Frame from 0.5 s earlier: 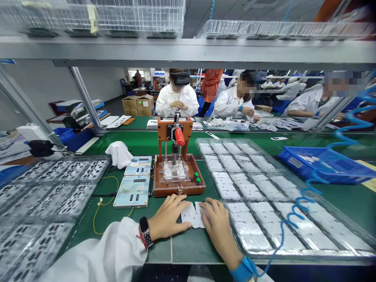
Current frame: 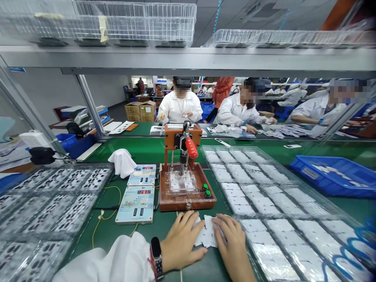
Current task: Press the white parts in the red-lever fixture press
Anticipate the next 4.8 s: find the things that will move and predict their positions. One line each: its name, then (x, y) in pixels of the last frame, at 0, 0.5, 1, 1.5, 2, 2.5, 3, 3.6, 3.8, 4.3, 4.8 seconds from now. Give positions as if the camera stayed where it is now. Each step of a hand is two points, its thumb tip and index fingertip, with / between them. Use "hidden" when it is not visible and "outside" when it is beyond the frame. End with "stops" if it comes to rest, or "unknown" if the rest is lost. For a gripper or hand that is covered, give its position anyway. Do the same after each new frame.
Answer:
red press lever: (191, 148) (191, 148) (186, 148) (185, 124) (185, 109) stops
left hand: (209, 254)/(206, 224) (207, 255)/(207, 225) (207, 250)/(206, 227) (208, 251)/(207, 228) (205, 249)/(206, 227) (205, 247)/(207, 228) (205, 245)/(208, 228) (205, 245)/(208, 229) (205, 245)/(208, 229) (205, 246)/(208, 229) (198, 245)/(199, 218)
right hand: (215, 228)/(210, 222) (216, 170)/(213, 151) (189, 160)/(185, 141) unknown

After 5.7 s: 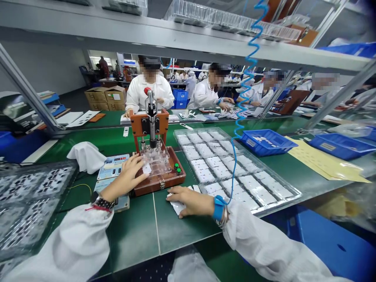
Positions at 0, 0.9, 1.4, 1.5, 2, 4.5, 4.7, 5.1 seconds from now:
red press lever: (147, 91) (147, 91) (147, 91) (147, 91) (147, 91) (150, 78) (152, 74) (162, 126)
white flat part: (177, 206) (162, 165) (160, 166) (161, 165) (161, 166) hidden (161, 167) (161, 167)
left hand: (148, 172)/(149, 161) (149, 172)/(153, 162) (149, 172)/(152, 160) (149, 171)/(152, 157) (152, 167)/(155, 155) (164, 176)/(167, 167) (168, 193)/(172, 181) (120, 196)/(116, 175)
right hand: (180, 221)/(166, 200) (160, 172)/(155, 159) (160, 171)/(154, 161) (160, 172)/(154, 162) (159, 172)/(153, 163) (140, 78)/(140, 69) (138, 76)/(138, 51) (149, 125)/(136, 118)

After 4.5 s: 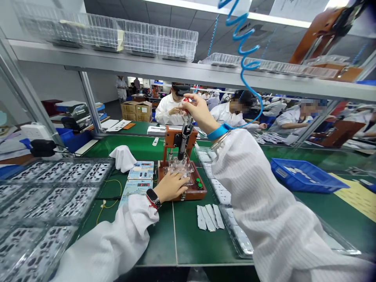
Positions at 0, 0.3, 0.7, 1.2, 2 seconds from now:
red press lever: (186, 102) (189, 100) (192, 141) (184, 144) (181, 148)
left hand: (186, 187)/(189, 179) (191, 203)/(196, 192) (144, 197)/(143, 177) (144, 210)/(144, 176) (140, 204)/(140, 173)
right hand: (181, 103)/(182, 97) (183, 103)/(186, 87) (189, 140)/(181, 134) (189, 151)/(176, 148) (223, 170)/(220, 165)

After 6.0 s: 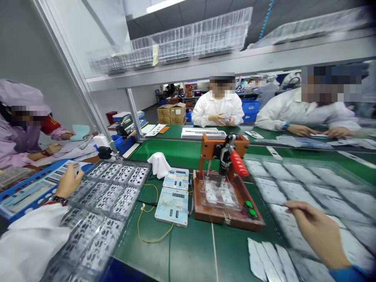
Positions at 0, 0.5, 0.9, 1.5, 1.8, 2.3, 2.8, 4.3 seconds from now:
red press lever: (239, 164) (239, 164) (239, 164) (239, 164) (239, 164) (240, 169) (228, 118) (228, 118)
white flat part: hidden (228, 254) (240, 247) (244, 248) stops
white part with black spots: hidden (220, 270) (234, 261) (242, 271) (243, 272) (241, 275) stops
right hand: (293, 206)/(288, 207) (274, 221)/(267, 221) (268, 253)/(261, 260) (261, 242)/(252, 245) (264, 194)/(257, 178) (239, 174)/(232, 162) unknown

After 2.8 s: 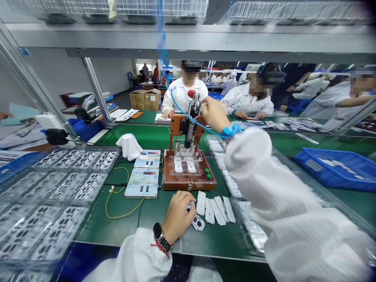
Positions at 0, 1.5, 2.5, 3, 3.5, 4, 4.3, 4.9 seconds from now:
white part with black spots: (197, 222) (197, 222) (197, 222) (197, 222) (197, 222) (194, 220) (189, 214) (192, 216)
white part with black spots: hidden hidden hidden hidden (189, 208) (190, 206) (168, 193) (177, 162)
left hand: (191, 204)/(196, 205) (192, 204)/(198, 206) (192, 204)/(197, 207) (192, 204)/(196, 206) (193, 207)/(194, 200) (193, 221)/(192, 202) (173, 199)/(169, 183) (178, 170)/(173, 153)

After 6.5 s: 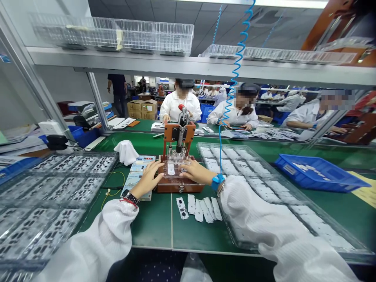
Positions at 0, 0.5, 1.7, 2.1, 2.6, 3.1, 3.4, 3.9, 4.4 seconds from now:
red press lever: (181, 107) (181, 107) (181, 107) (181, 107) (181, 105) (183, 139) stops
left hand: (162, 172)/(164, 164) (159, 173)/(162, 166) (176, 170)/(179, 165) (186, 172)/(189, 167) (155, 180)/(156, 170) (143, 192)/(150, 168) (144, 193)/(151, 167) (138, 192)/(145, 166) (139, 191)/(147, 167)
right hand: (179, 175)/(177, 170) (178, 172)/(176, 165) (187, 167)/(183, 161) (201, 158)/(196, 156) (177, 95)/(178, 102) (183, 145)/(172, 149) (196, 154)/(184, 150) (216, 169)/(210, 167) (195, 197)/(190, 195)

